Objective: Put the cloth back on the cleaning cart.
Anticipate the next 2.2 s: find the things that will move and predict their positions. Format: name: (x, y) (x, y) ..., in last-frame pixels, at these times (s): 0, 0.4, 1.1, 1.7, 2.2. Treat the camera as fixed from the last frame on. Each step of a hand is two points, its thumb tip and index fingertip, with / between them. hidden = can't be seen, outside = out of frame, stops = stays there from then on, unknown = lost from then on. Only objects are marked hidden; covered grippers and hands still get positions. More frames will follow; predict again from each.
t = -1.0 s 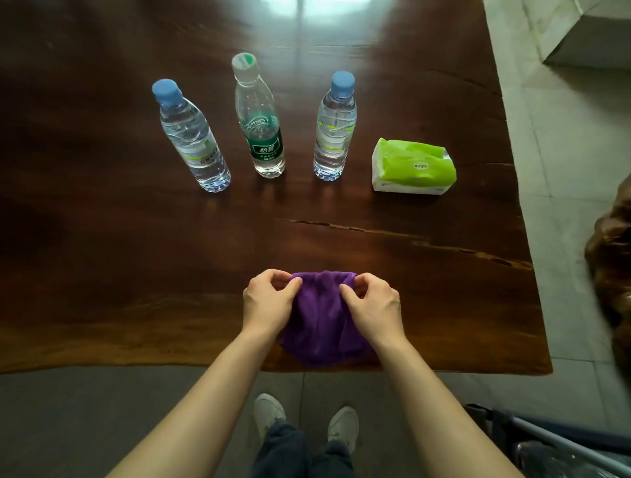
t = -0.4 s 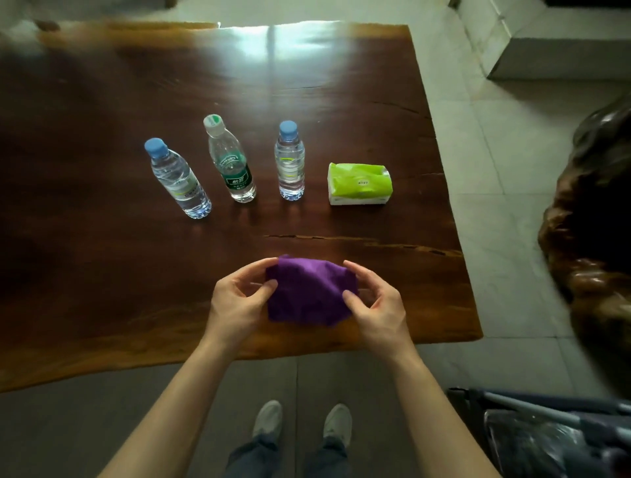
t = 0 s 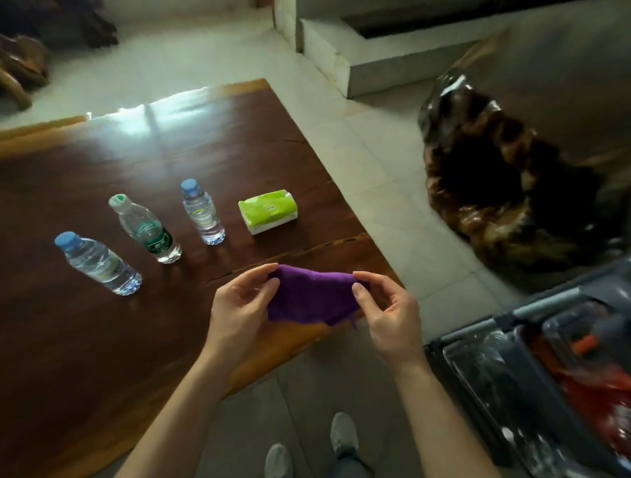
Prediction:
purple cloth: (313, 295) (482, 344) outside outside outside
left hand: (278, 282)/(278, 266) (435, 301)/(457, 283) outside outside outside
right hand: (356, 286)/(353, 274) (547, 369)/(552, 346) outside outside outside

